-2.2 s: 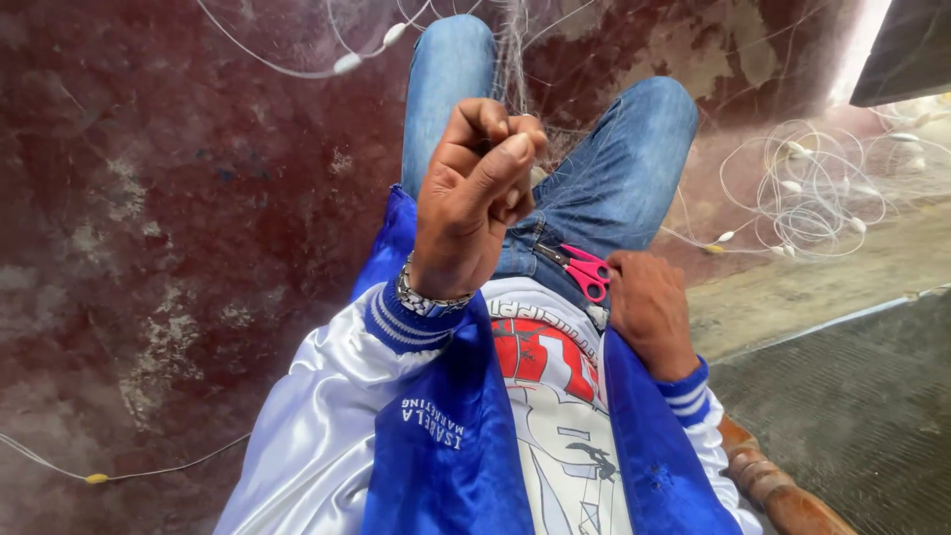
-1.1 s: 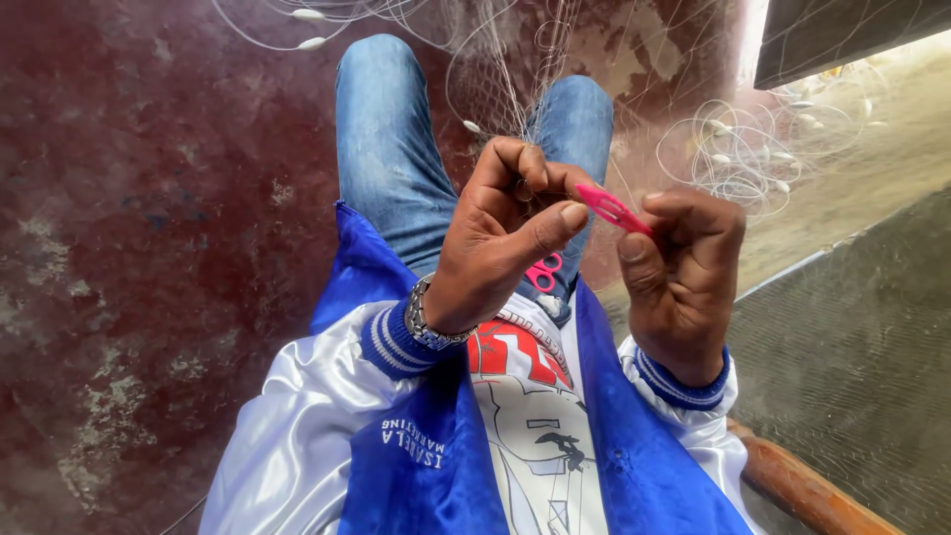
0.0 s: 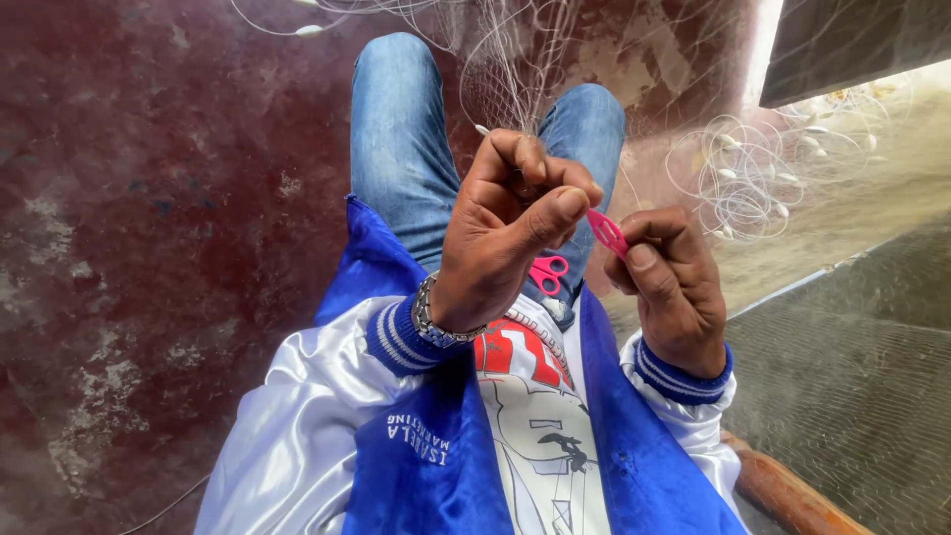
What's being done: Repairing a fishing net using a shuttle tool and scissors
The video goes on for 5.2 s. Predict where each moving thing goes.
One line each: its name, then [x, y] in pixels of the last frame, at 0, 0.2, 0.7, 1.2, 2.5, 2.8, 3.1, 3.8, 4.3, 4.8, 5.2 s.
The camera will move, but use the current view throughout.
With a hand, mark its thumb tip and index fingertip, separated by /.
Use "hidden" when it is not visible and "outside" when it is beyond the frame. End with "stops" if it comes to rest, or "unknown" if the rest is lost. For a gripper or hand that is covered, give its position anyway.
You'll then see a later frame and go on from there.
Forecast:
pink netting shuttle: [611, 236] [661, 254] [841, 297] [709, 282] [606, 251] [619, 239] [672, 233] [679, 212] [671, 206] [613, 183] [563, 315]
left hand: [575, 198]/[531, 184] [565, 188]/[523, 175] [556, 177]/[514, 169] [573, 193]/[524, 183] [556, 185]/[515, 177] [558, 186]/[515, 177] [556, 178]/[518, 175] [556, 176]/[512, 175] [563, 184]/[513, 176] [569, 197]/[517, 192] [569, 200]/[516, 196]
right hand: [642, 253]/[625, 238] [666, 276]/[652, 240] [794, 300]/[798, 292] [655, 262]/[682, 227] [564, 209]/[587, 197] [581, 197]/[590, 204] [617, 218]/[622, 217] [630, 223]/[633, 221] [623, 216]/[626, 218] [625, 188]/[628, 172] [550, 322]/[541, 325]

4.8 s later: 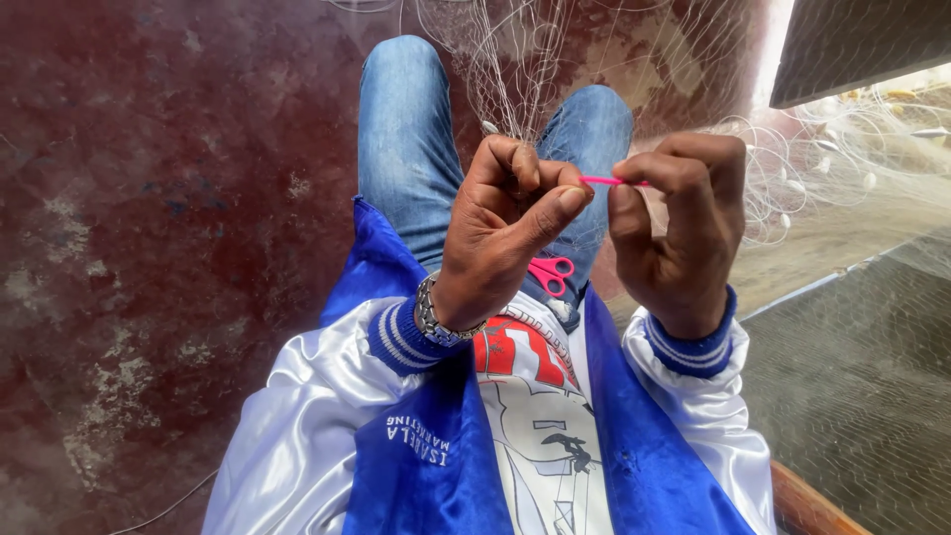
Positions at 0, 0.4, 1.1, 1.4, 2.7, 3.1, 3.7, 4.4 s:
pink netting shuttle: [618, 181] [567, 311] [628, 238] [749, 377] [668, 272] [588, 206] [577, 233] [851, 401]
clear nylon fishing net: [517, 77] [521, 85] [523, 86] [528, 88] [531, 90] [529, 90] [531, 93] [521, 91]
left hand: [574, 195]/[523, 190] [574, 199]/[522, 194] [582, 206]/[531, 197] [583, 208]/[529, 199] [557, 197]/[540, 197] [554, 196]/[532, 203] [566, 200]/[540, 200] [579, 212]/[534, 189]
right hand: [630, 186]/[633, 171] [554, 318]/[545, 320] [631, 255]/[656, 213] [763, 411]/[738, 366] [674, 279]/[636, 251] [577, 209]/[571, 176] [590, 248]/[592, 209] [853, 434]/[835, 373]

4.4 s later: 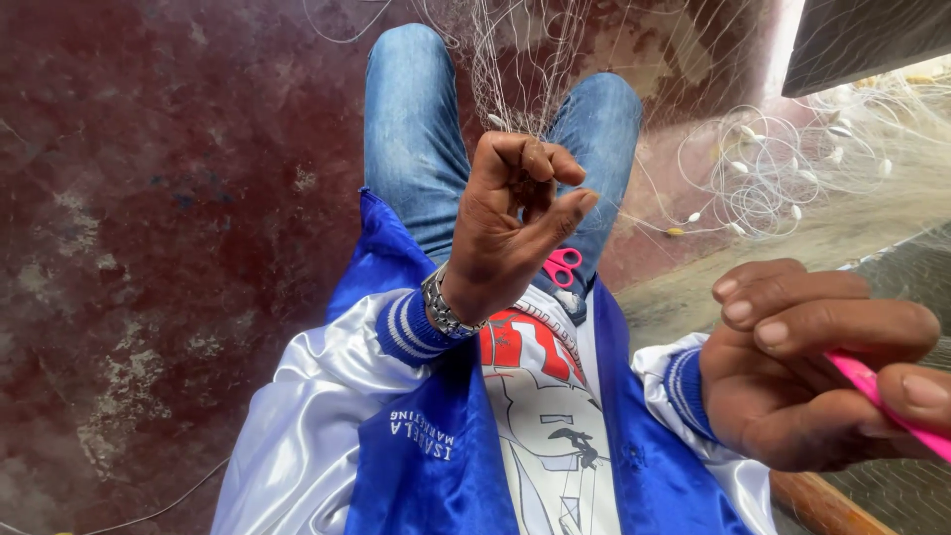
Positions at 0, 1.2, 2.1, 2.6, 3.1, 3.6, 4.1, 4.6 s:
pink netting shuttle: [869, 386] [798, 272] [721, 297] [739, 301] [739, 286] [717, 257] [804, 307] [819, 323]
clear nylon fishing net: [528, 74] [526, 58] [512, 34] [521, 11] [552, 7] [518, 4] [556, 23] [587, 26]
left hand: [587, 198]/[540, 175] [504, 90]/[471, 23] [527, 95]/[533, 78] [574, 81]/[569, 30] [559, 54]/[566, 51] [506, 53]/[506, 55] [585, 97]/[573, 73] [622, 93]/[639, 65]
right hand: [872, 420]/[853, 358] [762, 236]/[753, 233] [685, 262]/[679, 251] [711, 262]/[702, 252] [709, 249]/[700, 241] [687, 225]/[677, 219] [774, 265]/[764, 259] [792, 281]/[779, 276]

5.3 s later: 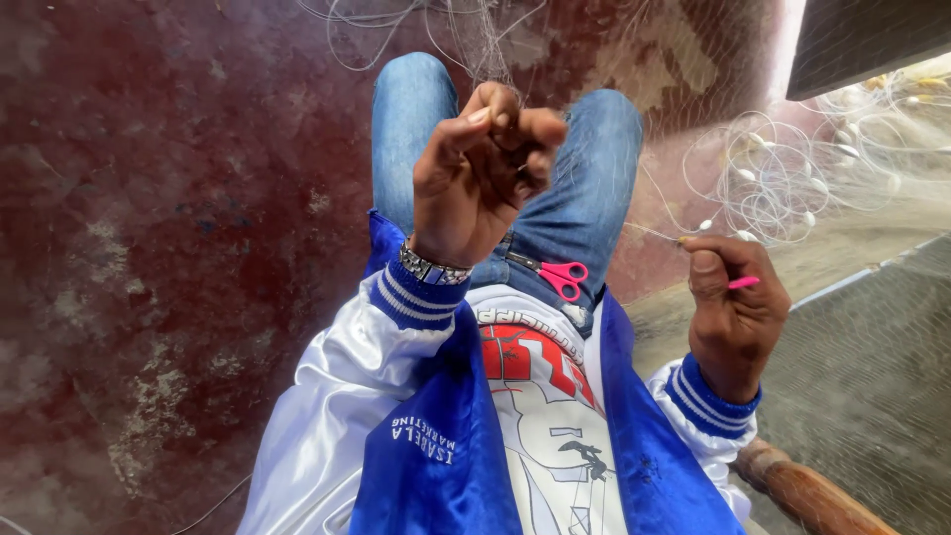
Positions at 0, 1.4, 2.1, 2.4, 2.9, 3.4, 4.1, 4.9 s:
pink netting shuttle: [740, 282] [706, 344] [785, 430] [569, 337] [617, 281] [727, 305] [717, 357] [672, 347]
clear nylon fishing net: [508, 52] [454, 89] [466, 96] [502, 104] [502, 108] [510, 110] stops
left hand: [489, 119]/[497, 130] [470, 175]/[487, 196] [490, 163]/[495, 186] [520, 183]/[524, 206] [532, 187]/[536, 210] [555, 223]/[550, 206] [568, 220]/[537, 206] [593, 218]/[564, 185]
right hand: [703, 251]/[693, 246] [732, 411]/[743, 349] outside/[830, 487] [588, 344]/[558, 333] [611, 277]/[645, 236] [693, 308]/[684, 279] [668, 356]/[647, 334] [675, 381]/[609, 321]

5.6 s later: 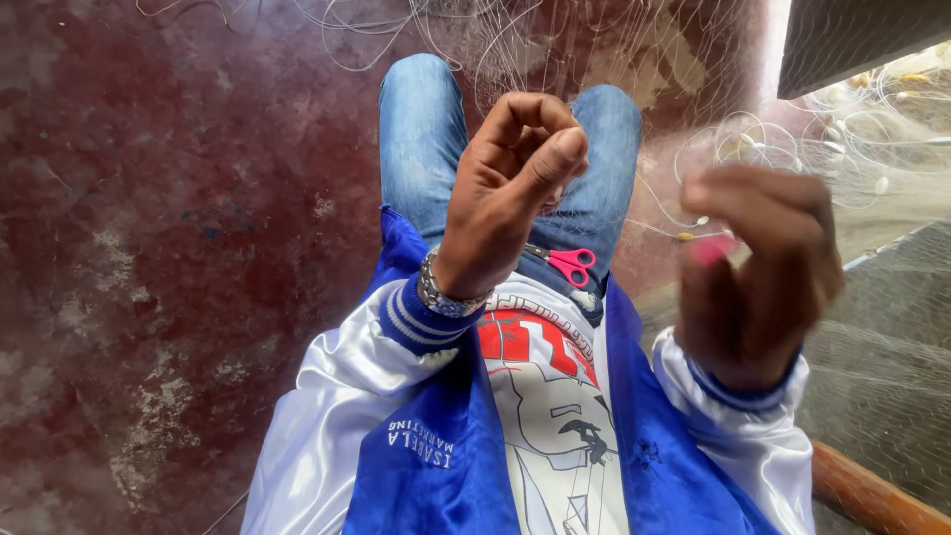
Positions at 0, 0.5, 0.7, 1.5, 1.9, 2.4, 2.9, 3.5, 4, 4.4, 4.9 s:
pink netting shuttle: [712, 248] [623, 161] [628, 167] [747, 241] [705, 284] [658, 144] [604, 206] [918, 260] [939, 471] [614, 148] [620, 171]
left hand: [576, 142]/[565, 138] [568, 139]/[562, 151] [575, 140]/[571, 149] [584, 119]/[586, 126] [579, 114]/[585, 117] [526, 96]/[546, 68] [545, 115]/[569, 110] [553, 147]/[527, 150] [593, 157]/[555, 148] [563, 153]/[532, 158] [572, 177]/[542, 153]
right hand: [701, 265]/[692, 204] [624, 193]/[648, 135] [639, 193]/[661, 136] [709, 251]/[734, 208] [688, 285]/[660, 266] [681, 144]/[676, 133] [622, 217]/[612, 175] outside [867, 459]/[830, 431] [632, 156]/[630, 142] [618, 175]/[612, 151]

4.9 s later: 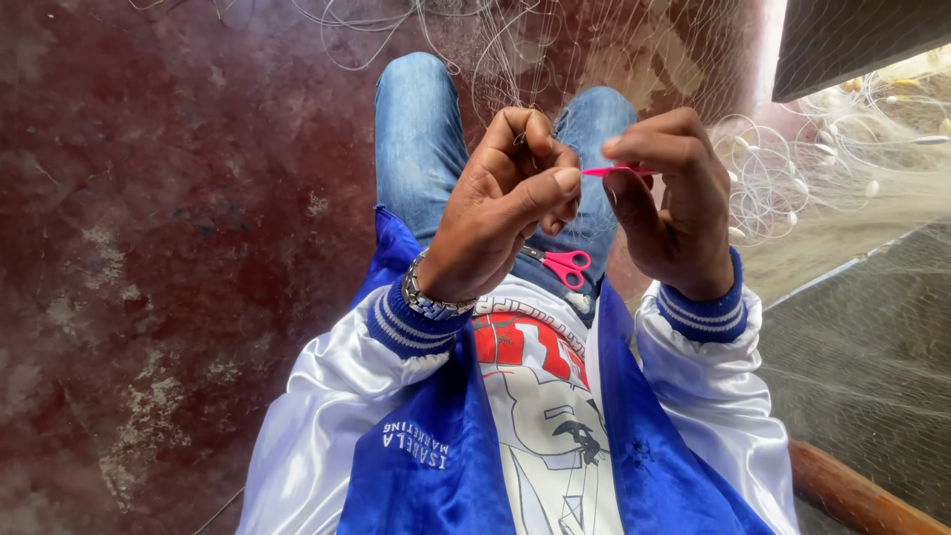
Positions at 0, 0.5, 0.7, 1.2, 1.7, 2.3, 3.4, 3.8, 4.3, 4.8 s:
pink netting shuttle: [621, 171] [639, 155] [621, 158] [640, 183] [642, 180] [907, 240] [683, 191] [686, 183] [728, 186] [749, 185]
left hand: [572, 176]/[542, 151] [610, 209]/[577, 159] [599, 181]/[569, 154] [585, 176]/[570, 157] [596, 191]/[567, 158] [571, 199]/[566, 155] [585, 152]/[559, 139] [581, 160]/[554, 143] [592, 177]/[563, 150] [592, 180]/[562, 154]
right hand: [618, 174]/[613, 150] [647, 160]/[657, 113] [635, 160]/[628, 148] [643, 185]/[665, 154] [639, 185]/[666, 147] [920, 265]/[825, 236] [640, 182]/[637, 184] [641, 182]/[646, 164] [679, 176]/[682, 181] [699, 149]/[709, 147]

